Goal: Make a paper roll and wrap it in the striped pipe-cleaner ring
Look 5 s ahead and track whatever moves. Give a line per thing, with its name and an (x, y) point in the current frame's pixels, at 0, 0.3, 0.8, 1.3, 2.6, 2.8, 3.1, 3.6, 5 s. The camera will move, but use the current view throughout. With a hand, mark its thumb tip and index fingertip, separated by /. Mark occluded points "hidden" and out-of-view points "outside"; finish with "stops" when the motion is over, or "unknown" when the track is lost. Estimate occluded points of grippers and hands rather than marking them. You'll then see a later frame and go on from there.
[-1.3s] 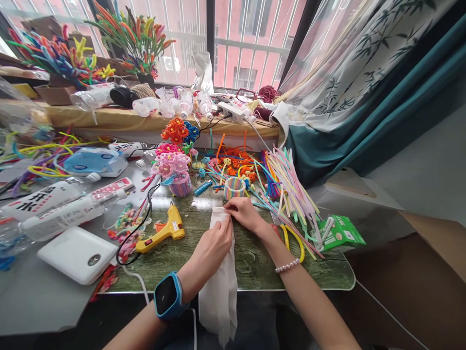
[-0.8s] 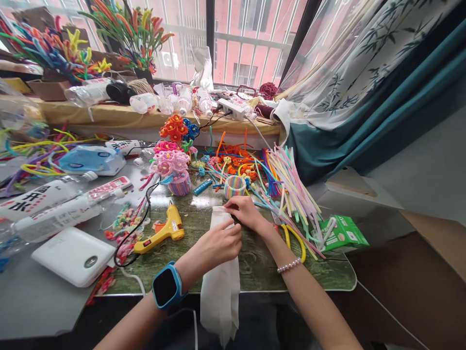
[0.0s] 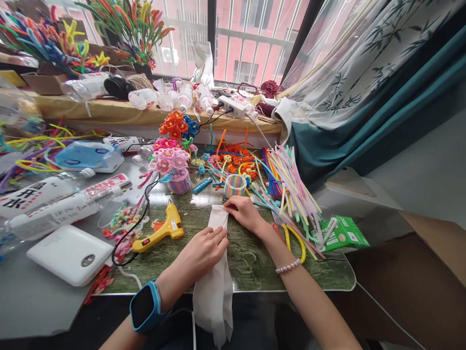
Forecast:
white tissue paper strip: (215, 276) (215, 277) (218, 278) (218, 280) (220, 278) (220, 279) (220, 278) (221, 278) (227, 284)
left hand: (219, 244)/(225, 245) (228, 236)/(224, 241) (221, 235)/(227, 221) (219, 236)/(225, 222) (226, 231)/(225, 221) (226, 232)/(225, 223) (225, 233)/(226, 228) (225, 233)/(225, 226) (234, 263)/(239, 263)
right hand: (225, 209)/(223, 210) (225, 210)/(225, 213) (224, 209)/(226, 215) (222, 215)/(224, 221) (222, 210)/(219, 210) (221, 211)/(217, 207) (221, 212)/(217, 212) (221, 211)/(214, 208) (223, 212)/(217, 208)

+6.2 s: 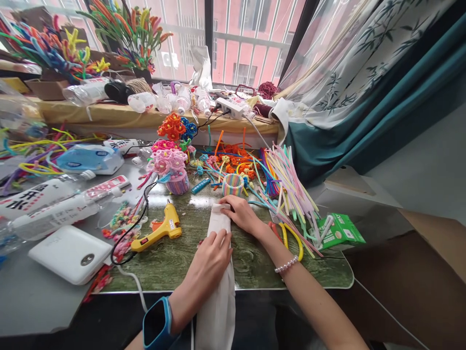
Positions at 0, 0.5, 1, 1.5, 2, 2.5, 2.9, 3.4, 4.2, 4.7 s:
white tissue paper strip: (224, 282) (223, 284) (222, 284) (222, 286) (221, 289) (222, 289) (223, 290) (225, 282) (218, 279) (216, 276)
left hand: (228, 246)/(232, 238) (228, 246)/(230, 231) (226, 246)/(229, 233) (224, 247)/(227, 231) (223, 246)/(227, 229) (223, 245)/(226, 232) (225, 246)/(224, 236) (228, 232)/(222, 228) (232, 225)/(224, 226) (223, 220)/(221, 225)
right hand: (221, 210)/(218, 206) (221, 215)/(215, 215) (221, 214)/(217, 206) (222, 220)/(222, 217) (220, 220)/(220, 220) (220, 220)/(217, 218) (219, 216)/(217, 213) (219, 216)/(217, 213) (220, 209)/(219, 214) (219, 209)/(221, 216)

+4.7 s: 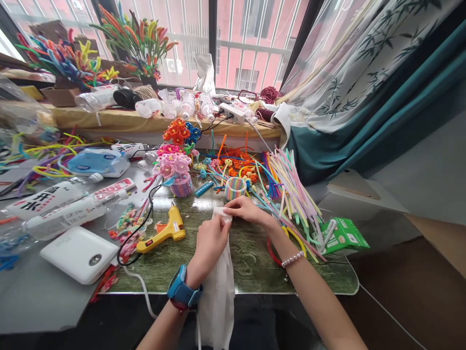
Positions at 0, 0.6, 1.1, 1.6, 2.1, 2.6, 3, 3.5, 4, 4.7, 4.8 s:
white tissue paper strip: (219, 278) (221, 281) (222, 281) (222, 281) (223, 285) (215, 280) (216, 279) (238, 254) (227, 263) (252, 264) (254, 264)
left hand: (227, 223)/(224, 227) (225, 228)/(227, 221) (222, 234)/(227, 220) (224, 232)/(227, 221) (223, 240)/(227, 227) (218, 225)/(223, 219) (217, 225)/(221, 221) (211, 230)/(211, 229) (200, 254)/(195, 240) (210, 259)/(208, 244) (207, 257)/(204, 243)
right hand: (222, 212)/(224, 218) (222, 212)/(220, 215) (222, 211)/(222, 216) (221, 213)/(219, 214) (221, 218)/(219, 216) (222, 227)/(217, 224) (221, 247)/(228, 239) (225, 235)/(227, 230) (221, 250)/(216, 251) (222, 272)/(217, 256) (221, 271)/(217, 252)

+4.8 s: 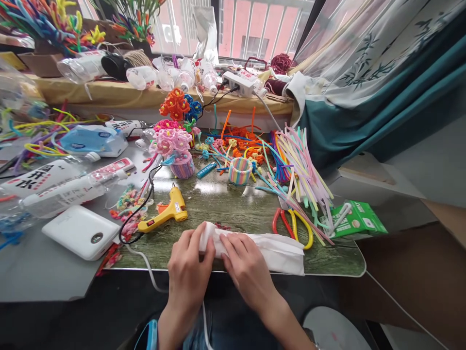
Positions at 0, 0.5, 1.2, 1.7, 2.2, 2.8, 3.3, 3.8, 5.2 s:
white tissue paper strip: (257, 246) (257, 247) (262, 248) (257, 246) (235, 243) (233, 244) (228, 245) (251, 245) (228, 244)
left hand: (208, 238)/(204, 224) (200, 236)/(198, 224) (216, 244)/(217, 228) (213, 234)/(213, 222) (213, 233)/(213, 219) (211, 233)/(210, 220) (207, 233)/(203, 221) (210, 235)/(209, 220) (212, 231)/(205, 220)
right hand: (223, 251)/(219, 234) (214, 248)/(210, 231) (236, 265)/(225, 244) (228, 255)/(216, 236) (242, 238)/(237, 221) (236, 232)/(230, 234) (231, 241)/(224, 232) (223, 256)/(219, 235) (240, 245)/(229, 232)

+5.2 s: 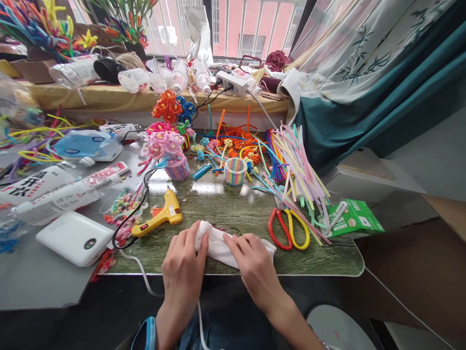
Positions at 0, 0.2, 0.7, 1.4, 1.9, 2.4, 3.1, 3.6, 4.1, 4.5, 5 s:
white tissue paper strip: (222, 247) (220, 246) (221, 244) (217, 236) (219, 235) (217, 231) (226, 237) (226, 232) (227, 231) (233, 234) (238, 239)
left hand: (205, 235)/(199, 223) (204, 233)/(199, 222) (215, 246)/(216, 228) (213, 233)/(210, 220) (217, 239)/(217, 225) (213, 232)/(210, 217) (223, 240)/(226, 222) (222, 235)/(220, 219) (225, 245)/(232, 229) (228, 247)/(236, 228) (226, 257)/(245, 242)
right hand: (234, 248)/(224, 234) (230, 247)/(218, 234) (233, 257)/(222, 240) (227, 241)/(224, 233) (231, 250)/(224, 239) (225, 240)/(226, 229) (249, 254)/(232, 238) (240, 251)/(229, 239) (235, 253)/(228, 240) (241, 267)/(232, 250) (255, 245)/(253, 228)

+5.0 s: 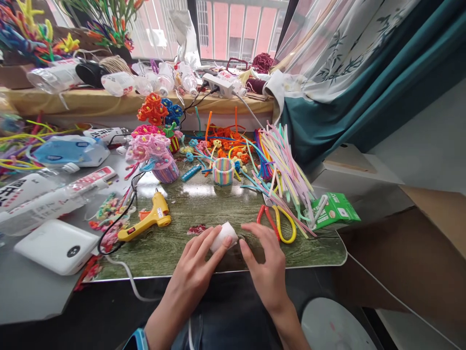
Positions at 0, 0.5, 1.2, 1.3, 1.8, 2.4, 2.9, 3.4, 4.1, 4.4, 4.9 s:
white tissue paper strip: (225, 237) (222, 242) (214, 230) (209, 226) (179, 221) (192, 197) (195, 206) (197, 209) (199, 208) stops
yellow hot glue gun: (151, 218) (151, 218) (151, 218) (151, 218) (151, 218) (152, 218) (142, 234) (150, 237) (161, 240) (160, 245) hidden
left hand: (214, 257)/(231, 240) (222, 250)/(221, 231) (208, 227)/(218, 236) (192, 221)/(209, 226) (162, 217)/(192, 220) (137, 228)/(144, 216) (144, 245)/(141, 250) unknown
right hand: (241, 242)/(239, 226) (228, 248)/(222, 231) (239, 220)/(220, 196) (234, 214)/(201, 196) (189, 199)/(169, 199) (202, 180)/(186, 184) (204, 190)/(190, 191) (208, 196)/(193, 193) (211, 196)/(198, 193) (213, 196)/(199, 194) (214, 198)/(204, 193)

